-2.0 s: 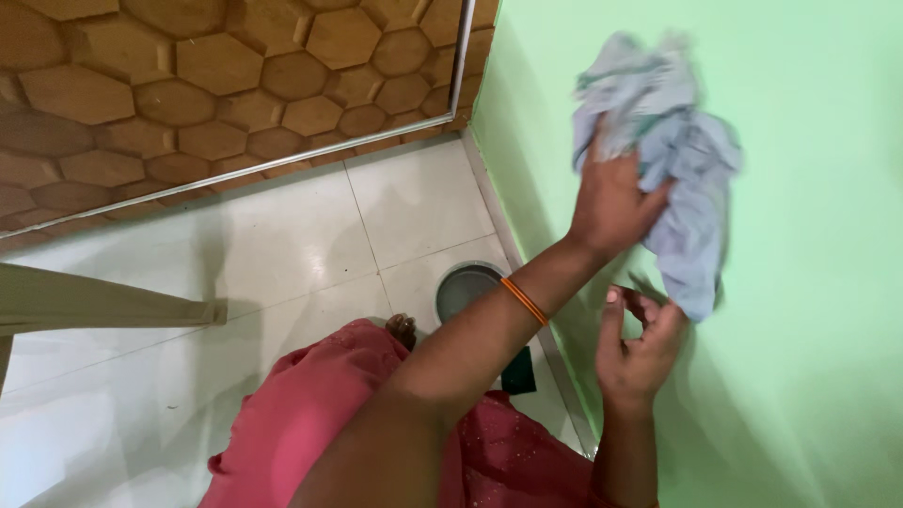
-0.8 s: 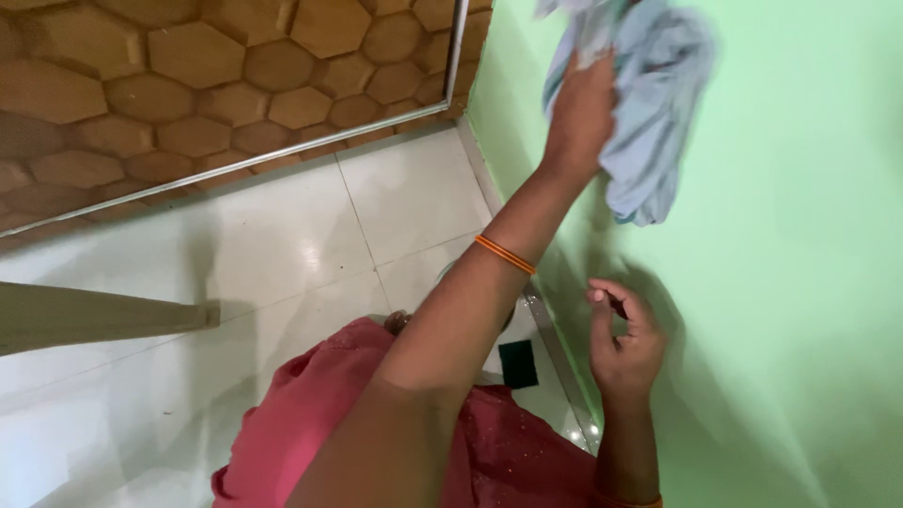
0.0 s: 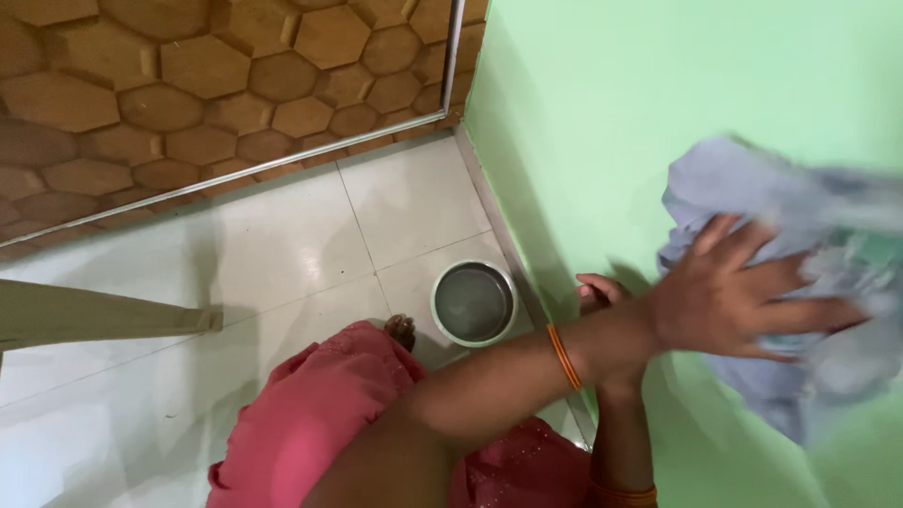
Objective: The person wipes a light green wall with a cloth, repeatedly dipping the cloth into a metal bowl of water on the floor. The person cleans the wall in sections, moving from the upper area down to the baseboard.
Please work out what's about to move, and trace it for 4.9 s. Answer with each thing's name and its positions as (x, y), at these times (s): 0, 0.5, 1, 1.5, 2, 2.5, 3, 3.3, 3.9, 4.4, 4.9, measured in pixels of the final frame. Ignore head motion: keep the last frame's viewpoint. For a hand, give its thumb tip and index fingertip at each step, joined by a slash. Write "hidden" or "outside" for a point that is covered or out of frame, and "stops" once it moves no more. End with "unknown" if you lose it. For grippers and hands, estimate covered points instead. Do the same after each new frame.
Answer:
light blue cloth with green stripe: (790, 268) (656, 216) (593, 181) (794, 261) (893, 85) outside (774, 77) (743, 89) (835, 87) (817, 131) outside
left hand: (806, 352)/(847, 302) (633, 254)/(649, 246) (601, 166)/(571, 150) (788, 286)/(751, 183) (734, 269)/(726, 143) (749, 241)/(741, 130) (674, 233)/(673, 188) (605, 188)/(625, 166) (657, 207)/(682, 186) (640, 176)/(672, 145) (684, 180)/(693, 166)
right hand: (593, 290)/(586, 279) (565, 309)/(571, 287) (564, 284)/(595, 247) (833, 339)/outside (774, 114)/(860, 70) outside (743, 83)/(778, 22) (752, 75)/(760, 39) (784, 82)/(830, 16) (809, 131)/(849, 63) outside

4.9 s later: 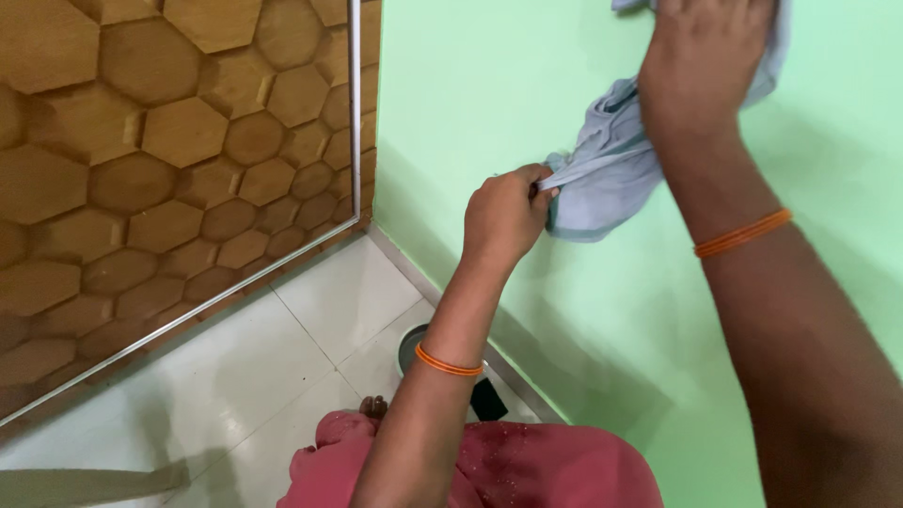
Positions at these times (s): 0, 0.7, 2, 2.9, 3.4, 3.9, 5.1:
light blue cloth with green stripe: (642, 120) (714, 191) (666, 170) (695, 168) (521, 137) (542, 217) (391, 94)
left hand: (547, 196)/(549, 186) (570, 225)/(568, 209) (552, 228)/(553, 215) (572, 215)/(565, 194) (518, 179)/(504, 142) (550, 172)/(560, 145) (340, 235)/(340, 229)
right hand: (670, 34)/(665, 6) (725, 198)/(730, 171) (659, 179)/(670, 148) (682, 174)/(710, 135) (505, 137)/(486, 113) (535, 199)/(558, 135) (379, 109)/(371, 91)

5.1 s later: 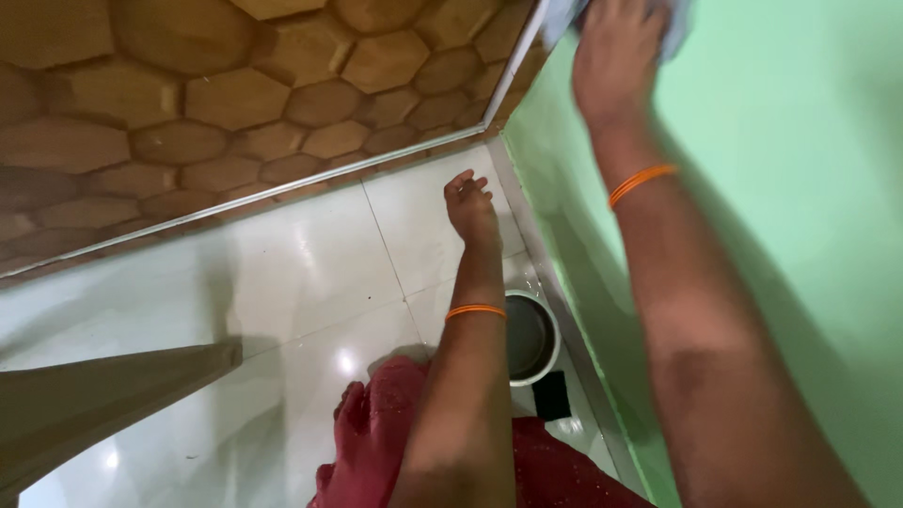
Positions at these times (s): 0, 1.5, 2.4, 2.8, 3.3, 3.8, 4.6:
light blue cloth with green stripe: (621, 17) (743, 160) outside (863, 310) (849, 438) (774, 406) (710, 224)
left hand: (471, 184)/(472, 175) (538, 154)/(540, 140) (783, 271)/(791, 262) (663, 312)/(657, 273) (695, 306)/(692, 275) (709, 314)/(715, 290) (605, 281)/(587, 253)
right hand: (592, 35)/(594, 3) (737, 224)/(739, 181) (865, 330)/outside (838, 362)/(837, 332) (809, 421)/(875, 430) (779, 453)/(773, 430) (695, 280)/(705, 245)

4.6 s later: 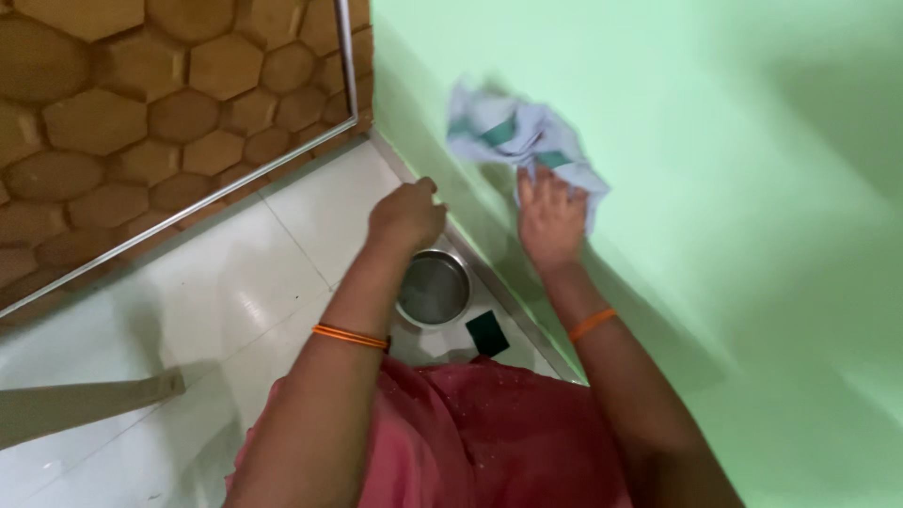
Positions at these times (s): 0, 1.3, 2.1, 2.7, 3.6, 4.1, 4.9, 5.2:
light blue cloth with green stripe: (525, 144) (492, 208) (717, 246) (557, 251) (482, 31) (426, 68) (395, 93) (391, 139)
left hand: (446, 208)/(432, 191) (447, 224)/(439, 211) (499, 230)/(496, 204) (513, 224)/(514, 209) (457, 41)/(463, 18) (471, 99)/(437, 82) (396, 95)/(390, 80) (402, 145)/(404, 149)
right hand: (530, 194)/(528, 163) (499, 247)/(492, 220) (674, 274)/(712, 247) (607, 229)/(587, 208) (517, 246)/(519, 211) (494, 259)/(489, 242) (516, 271)/(508, 262) (518, 293)/(511, 281)

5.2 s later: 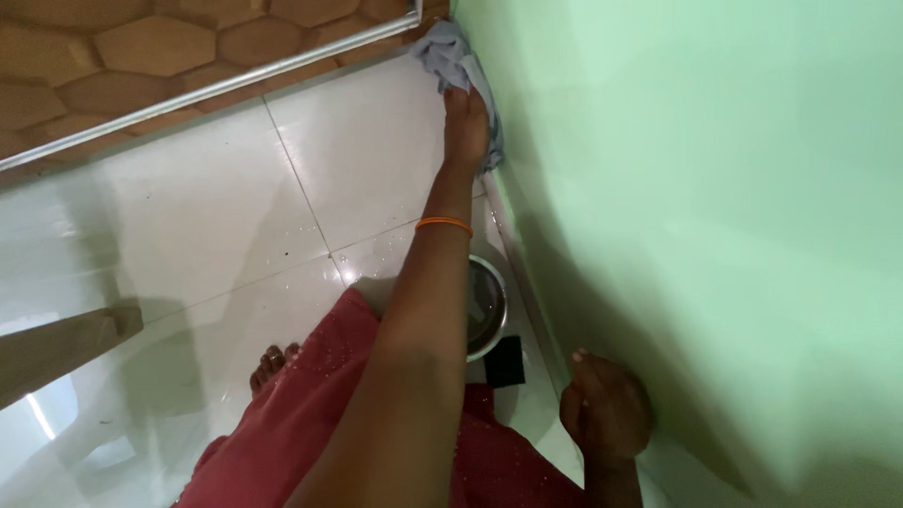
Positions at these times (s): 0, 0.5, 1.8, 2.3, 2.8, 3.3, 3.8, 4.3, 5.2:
light blue cloth with green stripe: (459, 73) (483, 149) (525, 164) (541, 260) (630, 284) outside (582, 312) (585, 377) (705, 461)
left hand: (473, 88)/(473, 90) (501, 163)/(490, 147) (542, 182)/(536, 157) (578, 293)/(578, 283) (669, 277)/(706, 296) outside (729, 410)/(692, 343) (730, 425)/(705, 372) outside
right hand: (582, 377)/(577, 358) (617, 357)/(608, 340) (761, 387)/(748, 365) (621, 317)/(614, 289) (826, 440)/(838, 412) outside (576, 363)/(574, 331) (579, 414)/(585, 392) (685, 473)/(702, 473)

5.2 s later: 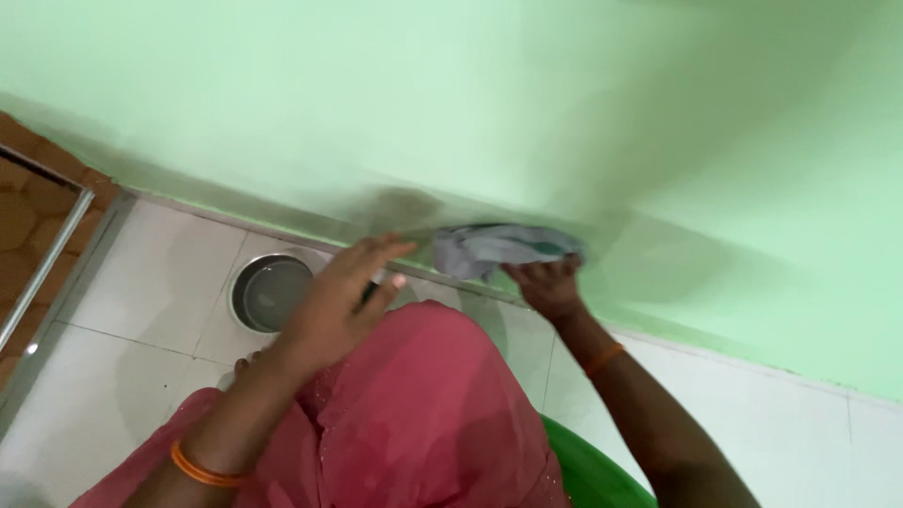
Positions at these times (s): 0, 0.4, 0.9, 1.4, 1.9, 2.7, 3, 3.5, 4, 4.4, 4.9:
light blue cloth with green stripe: (505, 248) (422, 283) (560, 319) (670, 338) (566, 299) (798, 306) (784, 202) outside outside outside (220, 125)
left hand: (400, 281)/(410, 242) (471, 336)/(478, 321) (459, 334)/(466, 320) (459, 311)/(455, 302) (456, 297)/(450, 293) (346, 208)/(358, 185) (355, 173)/(372, 145) (137, 159)/(159, 123) (111, 134)/(135, 105) outside/(26, 83) (1, 130)/(41, 97)
right hand: (512, 267)/(504, 257) (449, 311)/(439, 293) (596, 334)/(583, 319) (679, 338)/(685, 342) (547, 293)/(575, 297) (790, 288)/(804, 321) (731, 219)/(823, 241) outside outside outside (246, 163)/(239, 165)

